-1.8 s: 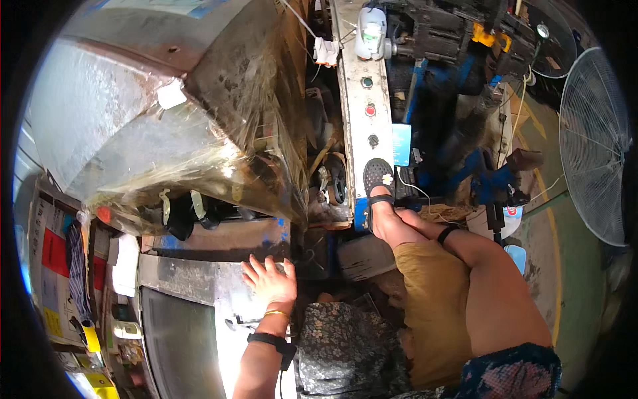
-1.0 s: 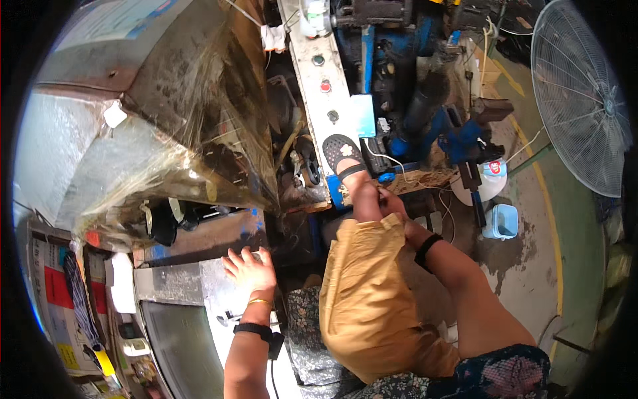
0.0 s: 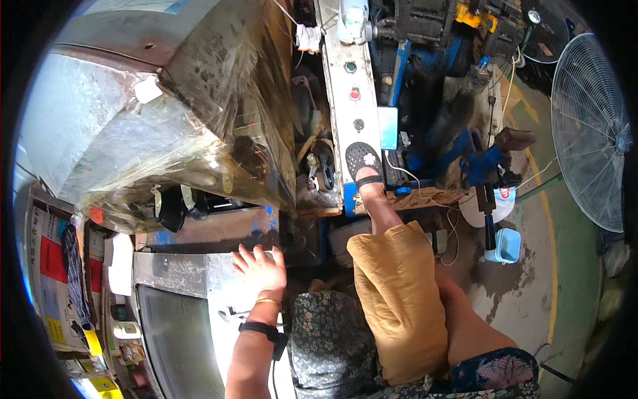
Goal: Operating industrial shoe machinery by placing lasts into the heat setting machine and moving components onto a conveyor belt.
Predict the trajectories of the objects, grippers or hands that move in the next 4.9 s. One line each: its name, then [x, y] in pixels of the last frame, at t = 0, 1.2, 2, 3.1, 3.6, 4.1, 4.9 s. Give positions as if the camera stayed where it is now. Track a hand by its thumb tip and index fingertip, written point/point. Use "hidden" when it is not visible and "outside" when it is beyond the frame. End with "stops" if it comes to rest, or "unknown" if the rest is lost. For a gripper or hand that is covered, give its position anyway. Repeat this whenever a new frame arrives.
left hand: [272, 250]/[257, 247] [275, 251]/[257, 248] [272, 242]/[254, 239] [281, 245]/[256, 238] [282, 245]/[257, 238] [283, 246]/[258, 240] [264, 239]/[237, 231]
right hand: [365, 233]/[362, 218] [373, 258]/[369, 248] [482, 217]/[493, 205] [478, 210]/[482, 213] [476, 205]/[481, 208] [482, 214]/[486, 217] [465, 203]/[464, 205]

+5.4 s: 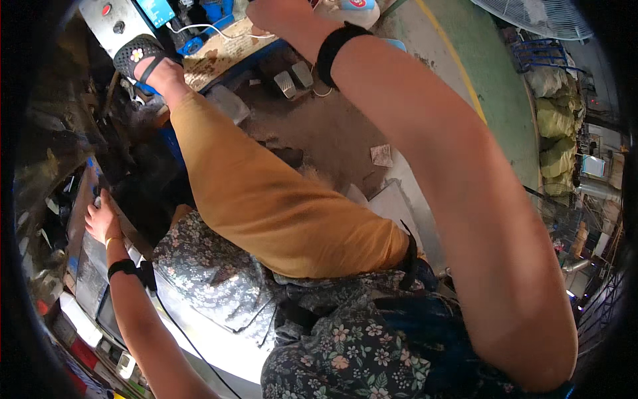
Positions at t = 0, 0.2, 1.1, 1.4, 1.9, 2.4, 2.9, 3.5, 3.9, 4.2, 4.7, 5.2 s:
right hand: [259, 4]/[268, 15] [258, 4]/[268, 14] [272, 1]/[281, 9] [263, 3]/[273, 11] [257, 22]/[273, 15] [275, 8]/[286, 7] [269, 11]/[282, 12] stops

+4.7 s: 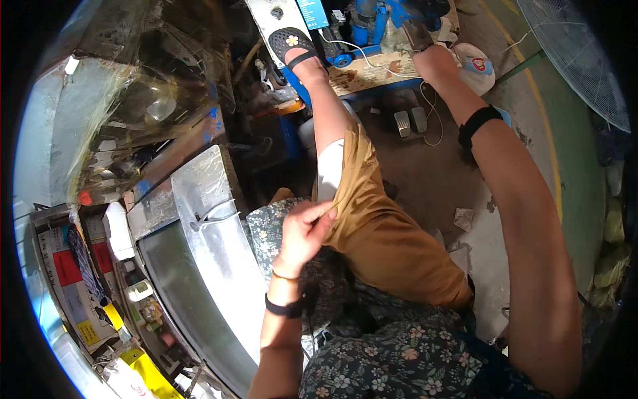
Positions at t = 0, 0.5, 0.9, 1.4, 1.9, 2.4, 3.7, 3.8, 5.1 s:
black shoe on a last with white insole: hidden hidden hidden hidden [251, 379] [251, 379] [251, 379] [251, 379] [234, 367]
left hand: [333, 215]/[333, 205] [283, 163]/[283, 154] [318, 200]/[322, 195] [299, 210]/[307, 197] [291, 232]/[291, 228] [288, 233]/[282, 226] [341, 260]/[336, 243] [340, 265]/[335, 244] [247, 357]/[255, 356]
right hand: [412, 57]/[422, 60] [410, 55]/[420, 59] [412, 54]/[422, 58] [412, 53]/[423, 56] [409, 54]/[420, 56] [411, 54]/[423, 58] [411, 54]/[419, 58] [412, 53]/[420, 58] [341, 103]/[335, 103]

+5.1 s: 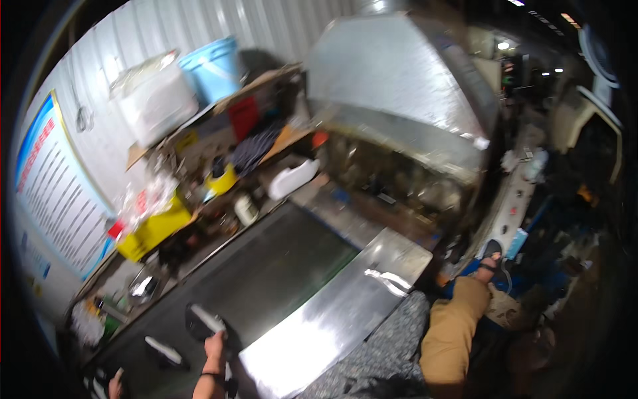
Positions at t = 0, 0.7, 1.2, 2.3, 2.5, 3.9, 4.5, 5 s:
black shoe on a last with white insole: [205, 322] [423, 354] [423, 331] [413, 312] [410, 345] [403, 343] [401, 344] [451, 366]
left hand: [220, 333]/[220, 339] [388, 374]/[389, 335] [423, 339]/[425, 308] [410, 320]/[409, 305] [411, 322]/[405, 306] [417, 311]/[421, 304] [417, 312]/[422, 302] [435, 367]/[447, 354]
right hand: [495, 298]/[494, 296] [438, 301]/[447, 283] [414, 328]/[418, 307] [484, 222]/[483, 214] [414, 336]/[416, 332] [429, 307]/[420, 299] [419, 317]/[419, 301] [463, 361]/[456, 351]

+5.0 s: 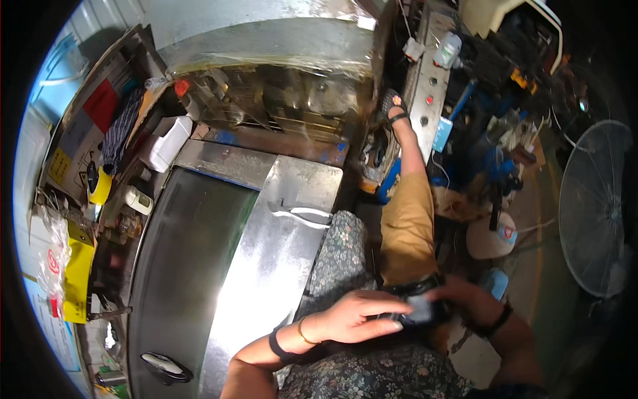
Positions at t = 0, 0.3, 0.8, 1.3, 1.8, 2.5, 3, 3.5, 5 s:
black shoe on a last with white insole: [414, 305] [371, 257] [310, 130] stops
black shoe on a last with white insole: [165, 367] [165, 367] [165, 367] [178, 322] [368, 303] [362, 294] [355, 294] [360, 289] [349, 290]
left hand: [393, 318]/[401, 300] [276, 266]/[284, 264] [201, 348]/[187, 341] [192, 331]/[193, 327] [346, 303]/[323, 253] [362, 266]/[351, 236] [348, 264]/[340, 244] [356, 259]/[351, 238] [351, 243]/[356, 236]
right hand: [426, 292]/[413, 279] [424, 240]/[406, 239] [321, 193]/[315, 187] [377, 262]/[371, 257] [354, 255]/[349, 233] [354, 255]/[347, 236] [377, 262]/[355, 271] [365, 282]/[369, 256] [361, 244]/[348, 237]

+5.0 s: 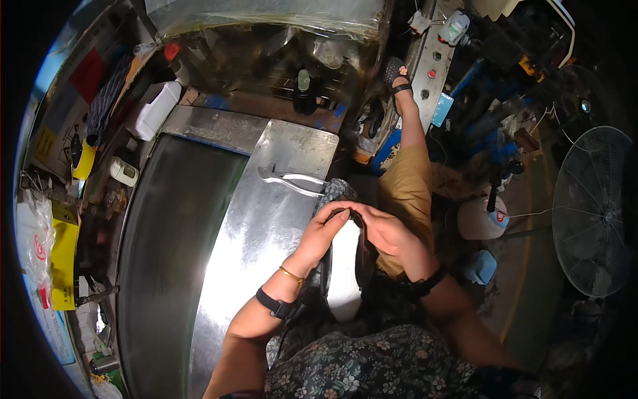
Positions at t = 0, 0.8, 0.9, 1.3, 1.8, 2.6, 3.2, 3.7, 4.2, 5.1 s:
black shoe on a last with white insole: [344, 264] [264, 243] [252, 196] [280, 98] [280, 85] stops
left hand: [347, 214]/[353, 206] [237, 225]/[238, 205] [223, 187]/[214, 158] [280, 102]/[266, 87] [264, 239]/[262, 227] [267, 249]/[263, 235] [270, 249]/[265, 235] [268, 253]/[263, 237] stops
right hand: [358, 215]/[344, 206] [366, 249]/[357, 236] [387, 236]/[381, 226] [389, 236]/[385, 231] [402, 235]/[391, 231] unknown

